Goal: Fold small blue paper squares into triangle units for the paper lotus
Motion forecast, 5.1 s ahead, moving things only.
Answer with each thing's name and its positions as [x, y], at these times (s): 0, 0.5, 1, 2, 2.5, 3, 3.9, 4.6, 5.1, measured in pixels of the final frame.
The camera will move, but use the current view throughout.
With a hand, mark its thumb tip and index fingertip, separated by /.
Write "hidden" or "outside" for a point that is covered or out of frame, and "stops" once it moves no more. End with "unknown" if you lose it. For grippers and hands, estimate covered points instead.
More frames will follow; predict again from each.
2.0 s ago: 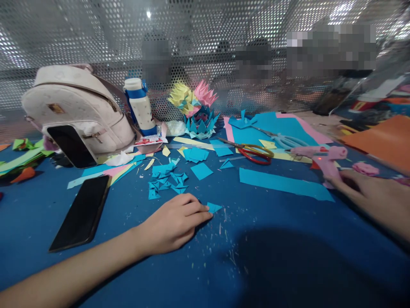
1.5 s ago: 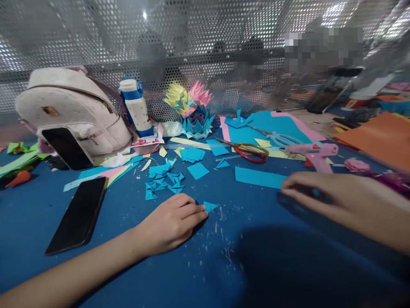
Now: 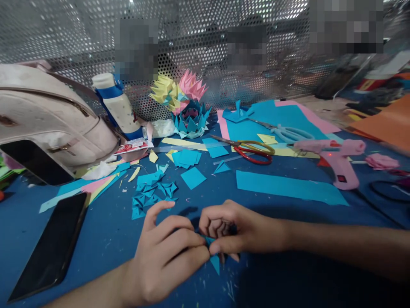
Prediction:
folded blue paper triangle unit: [214, 256] [210, 242] [213, 238] [215, 252] [219, 260] [210, 246] [161, 181] hidden hidden
left hand: [204, 247]/[210, 252] [187, 226]/[196, 230] [213, 255]/[203, 284] [220, 266]/[209, 300] [217, 260]/[200, 291] [209, 249]/[205, 242] [169, 180]/[171, 176] [190, 202]/[199, 191] [189, 199]/[188, 192]
right hand: [207, 256]/[208, 241] [205, 250]/[218, 239] [209, 257]/[224, 256] [204, 268]/[230, 269] [205, 249]/[235, 253] [203, 231]/[214, 252] [206, 241]/[229, 253] [204, 255]/[226, 265] [206, 267]/[220, 255]

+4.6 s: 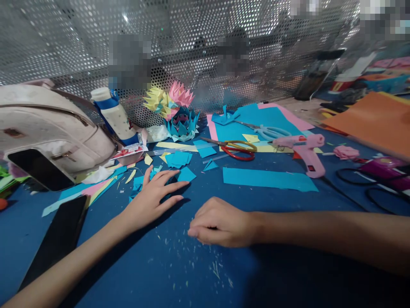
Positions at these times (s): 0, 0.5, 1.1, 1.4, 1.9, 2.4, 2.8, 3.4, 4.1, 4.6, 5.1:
left hand: [180, 195]/[189, 186] [179, 193]/[179, 187] [175, 187]/[182, 181] [177, 191]/[184, 181] [180, 196]/[186, 184] [177, 191]/[185, 183] [180, 194]/[188, 182] [180, 197]/[186, 181] [181, 199]/[193, 184] [186, 180]/[197, 173] [190, 176]/[188, 171]
right hand: [189, 234]/[209, 244] [191, 244]/[206, 237] [194, 197]/[199, 192] [193, 199]/[199, 193] [193, 197]/[193, 187] [192, 196]/[195, 181] [192, 195]/[187, 179] [192, 199]/[190, 178] [192, 198]/[192, 181] [193, 196]/[194, 182] [197, 181]/[196, 175]

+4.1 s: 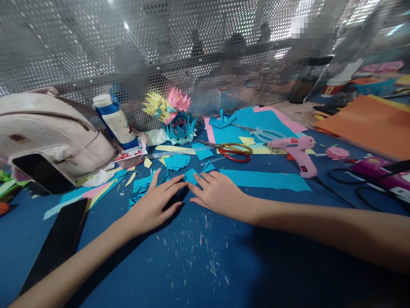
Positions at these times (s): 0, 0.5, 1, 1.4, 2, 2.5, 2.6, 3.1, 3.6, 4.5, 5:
small blue paper square: [191, 177] [191, 176] [190, 181] [191, 205] [187, 217] [182, 212] [182, 211] [181, 211] [181, 212] [184, 213] [187, 216]
left hand: [179, 200]/[190, 185] [184, 181]/[194, 175] [187, 177]/[186, 172] [178, 196]/[181, 198] [175, 242]/[188, 228] [172, 234]/[183, 222] [172, 235]/[183, 223] [168, 232]/[181, 222] [170, 233]/[183, 220] [168, 237]/[187, 224] [171, 242]/[185, 220]
right hand: [190, 199]/[190, 183] [191, 197]/[192, 184] [195, 183]/[193, 177] [192, 193]/[191, 191] [191, 210]/[197, 210] [194, 214]/[186, 215] [194, 214]/[185, 216] [195, 214]/[185, 217] [194, 214]/[186, 217] [196, 230]/[188, 219] [193, 211]/[193, 205]

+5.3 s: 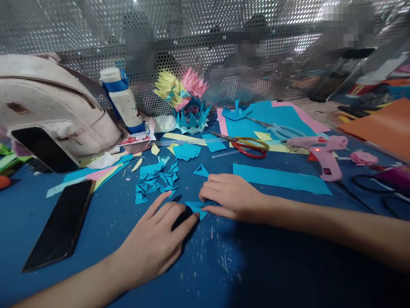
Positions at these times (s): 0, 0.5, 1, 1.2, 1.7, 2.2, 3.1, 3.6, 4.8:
small blue paper square: [198, 209] [199, 210] [201, 219] stops
left hand: [180, 231]/[200, 216] [173, 220]/[195, 208] [178, 229]/[199, 223] [178, 237]/[202, 226] [178, 237]/[203, 228] [185, 238]/[206, 225] [191, 246]/[208, 228] [205, 273]/[207, 237] outside/[211, 241]
right hand: [202, 210]/[205, 202] [204, 208]/[213, 212] [211, 211]/[202, 216] [214, 218]/[204, 216] [214, 218]/[205, 216] [216, 219]/[207, 217] [214, 219]/[205, 217] [210, 218]/[195, 211] [213, 201]/[203, 199]

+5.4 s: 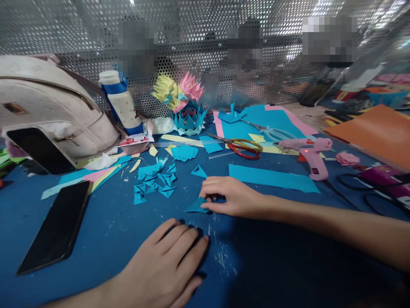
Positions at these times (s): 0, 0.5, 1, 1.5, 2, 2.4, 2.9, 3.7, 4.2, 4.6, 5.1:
small blue paper square: [198, 206] [200, 208] [195, 227] [196, 230] [200, 229] stops
left hand: [204, 272]/[210, 240] [186, 236]/[204, 217] [187, 221]/[197, 228] [185, 223]/[192, 224] [181, 250]/[196, 239] [185, 250]/[197, 239] [178, 251]/[195, 238] [180, 246]/[196, 236] [182, 245]/[195, 238] [182, 252]/[197, 241] [187, 265]/[197, 248]
right hand: [201, 206]/[206, 205] [201, 206]/[205, 203] [199, 225]/[207, 224] [201, 218]/[202, 219] [208, 234]/[204, 226] [209, 234]/[201, 226] [211, 231]/[200, 225] [213, 227]/[205, 227] [213, 231]/[207, 230] [213, 230]/[208, 228] [214, 236]/[209, 229]

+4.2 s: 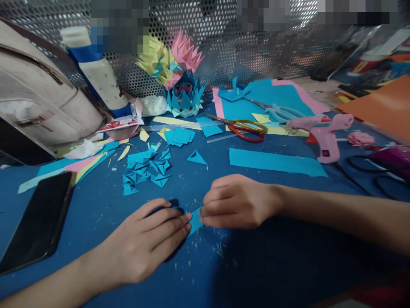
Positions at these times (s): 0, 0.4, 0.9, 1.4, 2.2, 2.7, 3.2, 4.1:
small blue paper square: [196, 221] [196, 219] [196, 219] [189, 221] [198, 218] [192, 214] [191, 211] [194, 241]
left hand: [177, 240]/[192, 230] [176, 248]/[194, 233] [182, 262]/[194, 240] [187, 266]/[194, 242] [191, 243]/[193, 227] [192, 218]/[188, 211] [181, 211]/[185, 215] [193, 226]/[195, 206]
right hand: [212, 223]/[205, 221] [212, 223]/[206, 219] [213, 230]/[208, 221] [205, 232]/[187, 223] [207, 211]/[202, 212] [193, 220]/[196, 208] [193, 215]/[195, 206] [196, 223]/[202, 222]

